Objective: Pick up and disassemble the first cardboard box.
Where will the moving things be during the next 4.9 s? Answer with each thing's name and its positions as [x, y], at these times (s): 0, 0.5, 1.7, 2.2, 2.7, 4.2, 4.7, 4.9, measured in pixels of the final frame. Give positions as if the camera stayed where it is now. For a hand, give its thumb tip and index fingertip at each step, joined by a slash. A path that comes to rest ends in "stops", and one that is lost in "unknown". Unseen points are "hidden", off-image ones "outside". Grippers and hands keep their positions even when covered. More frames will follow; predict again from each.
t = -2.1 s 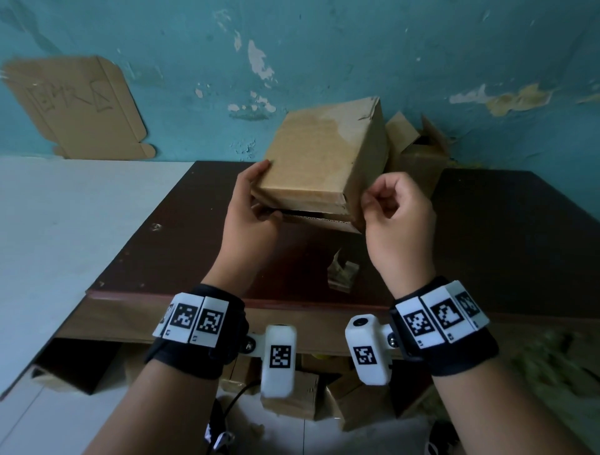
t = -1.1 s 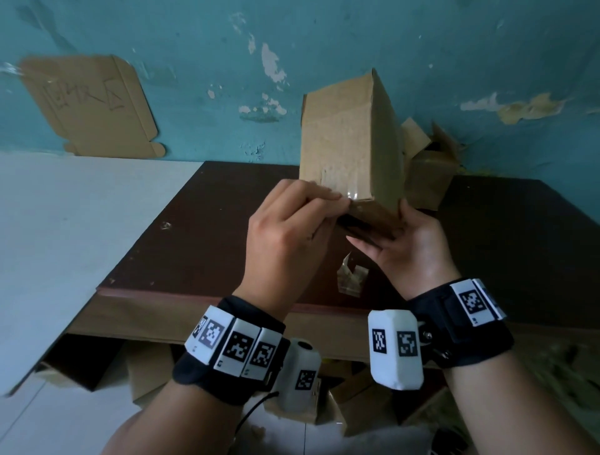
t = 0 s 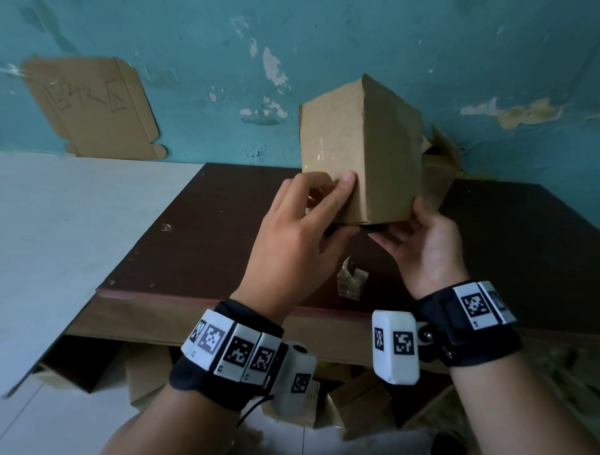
water-stained cardboard box: [362, 152] [367, 155] [362, 177] [364, 174] [355, 175] [347, 203] stops
left hand: [349, 225]/[341, 174] [350, 212]/[336, 186] [309, 216]/[315, 228] [308, 210]/[310, 214] [300, 203]/[305, 205] [322, 221]/[323, 214] [315, 221]/[321, 217] [323, 223]/[322, 214]
right hand: [414, 200]/[401, 189] [417, 202]/[405, 192] [408, 209]/[409, 197] [404, 212]/[406, 199] [399, 206]/[397, 203] [367, 231]/[379, 194] stops

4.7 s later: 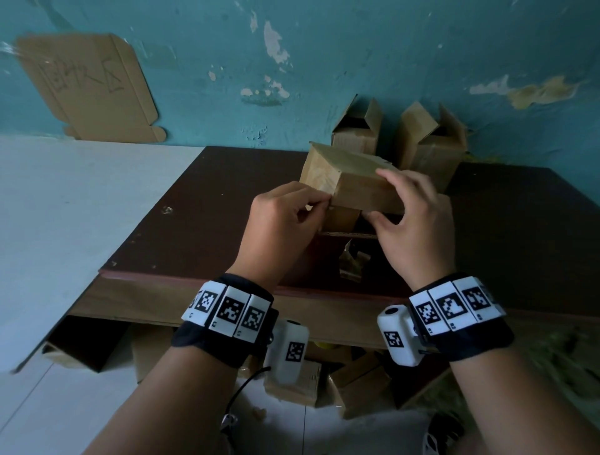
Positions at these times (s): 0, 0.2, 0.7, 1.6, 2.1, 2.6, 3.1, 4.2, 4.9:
left hand: [317, 202]/[323, 198] [325, 204]/[324, 194] [322, 197]/[324, 190] [320, 195]/[326, 182] [321, 191]/[324, 188] [315, 190]/[320, 185] [330, 200]/[322, 184] [289, 178]/[287, 181] [317, 175]/[292, 131]
right hand: [371, 215]/[381, 174] [372, 212]/[383, 170] [370, 210]/[380, 169] [369, 213]/[380, 168] [370, 213]/[378, 170] [367, 212]/[377, 169] [373, 210]/[384, 159] [390, 196]/[394, 179] [398, 194]/[399, 184]

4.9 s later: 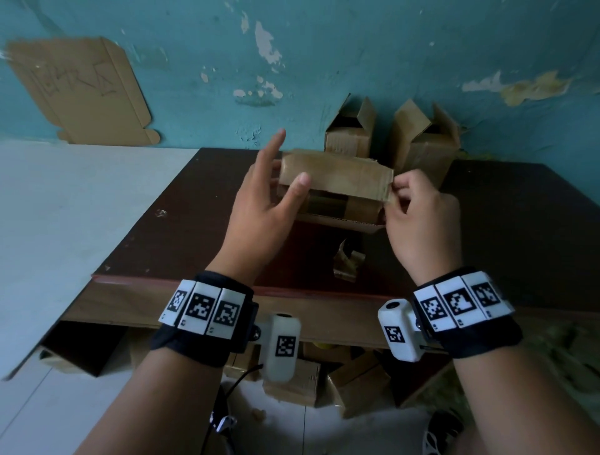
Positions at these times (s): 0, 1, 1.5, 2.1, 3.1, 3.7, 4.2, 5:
water-stained cardboard box: [336, 188] [321, 195] [318, 190] [332, 185] [348, 182] [367, 182] [393, 178] [378, 185]
strip of clear packing tape: hidden hidden hidden hidden [280, 180] [274, 175] [270, 170] [258, 178]
left hand: [308, 176]/[282, 132] [308, 218]/[306, 182] [314, 212]/[309, 179] [323, 216]/[326, 185] [288, 178]/[292, 171] [261, 172]/[264, 173] [235, 171]/[238, 173] [224, 182]/[228, 181]
right hand: [390, 193]/[391, 182] [360, 215]/[363, 218] [344, 218]/[346, 221] [324, 218]/[315, 206] [370, 195]/[392, 147] [390, 183]/[411, 152] [418, 174]/[439, 142] [409, 184]/[424, 145]

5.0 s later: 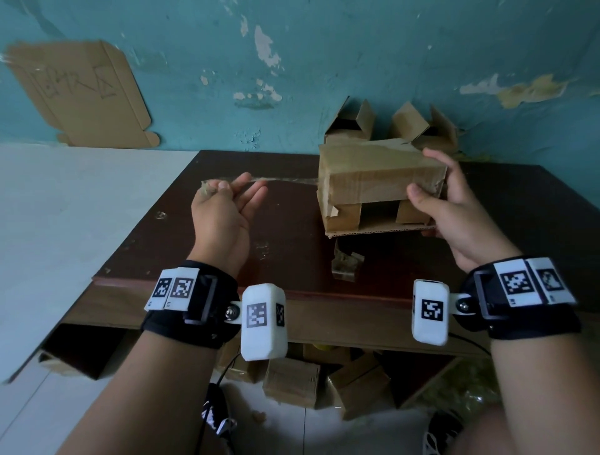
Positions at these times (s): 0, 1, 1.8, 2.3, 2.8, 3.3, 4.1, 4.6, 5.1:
water-stained cardboard box: [377, 187] [361, 168] [357, 171] [361, 172] [337, 172] [344, 170] [356, 189] [347, 172] [340, 167]
strip of clear packing tape: [258, 180] hidden [308, 257] [299, 250] stops
left hand: [224, 184]/[228, 183] [266, 196]/[267, 192] [272, 255]/[312, 260] [273, 220]/[291, 218] [314, 201]/[286, 163] [326, 190]/[294, 175] [312, 193]/[312, 207] [295, 187]/[321, 184] [268, 170]/[291, 147]
right hand: [408, 186]/[422, 148] [386, 180]/[411, 138] [381, 182]/[406, 141] [385, 183]/[410, 144] [353, 194]/[387, 147] [344, 192]/[389, 166] [377, 194]/[410, 151] [391, 189]/[404, 137] [388, 164]/[398, 161]

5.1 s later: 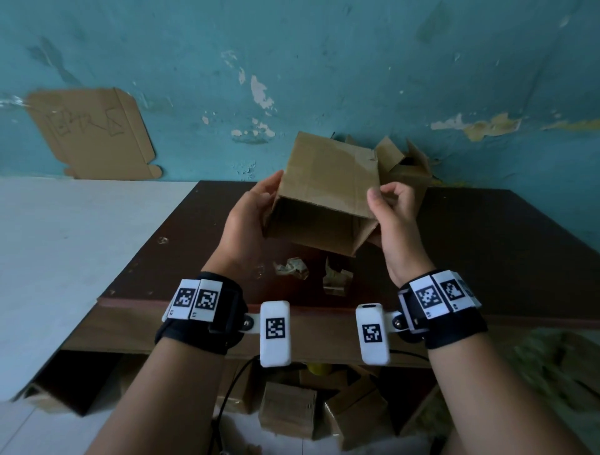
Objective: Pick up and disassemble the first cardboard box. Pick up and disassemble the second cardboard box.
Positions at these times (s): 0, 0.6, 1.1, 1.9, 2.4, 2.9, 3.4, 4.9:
water-stained cardboard box: [326, 192] [322, 200] [314, 210] [264, 193] [151, 193] [81, 202] [85, 195] [87, 193]
left hand: [264, 196]/[283, 176] [286, 214]/[263, 198] [281, 222]/[260, 202] [214, 194]/[215, 201] [91, 199]/[93, 210] [32, 213]/[15, 217] [43, 207]/[45, 205] [225, 191]/[236, 191]
right hand: [367, 189]/[377, 187] [374, 211]/[367, 189] [356, 221]/[358, 209] [302, 200]/[302, 197] [195, 199]/[199, 201] [120, 209]/[120, 204] [95, 203]/[101, 201] [287, 188]/[292, 189]

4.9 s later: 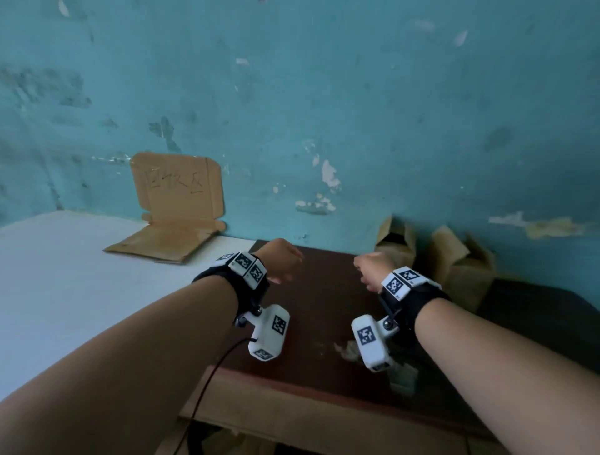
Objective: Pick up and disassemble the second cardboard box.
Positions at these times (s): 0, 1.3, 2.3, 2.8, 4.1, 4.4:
small narrow cardboard box: [396, 244] [397, 252] [406, 302] [417, 321] [422, 319] [423, 320]
left hand: [295, 263]/[303, 263] [378, 262]/[386, 224] [350, 281]/[362, 285] [373, 303]/[370, 298] [379, 314]/[367, 312] [378, 310]/[372, 317]
right hand: [352, 267]/[357, 268] [403, 265]/[419, 232] [466, 301]/[442, 299] [462, 293]/[453, 305] [477, 301]/[475, 287] [476, 305]/[471, 290]

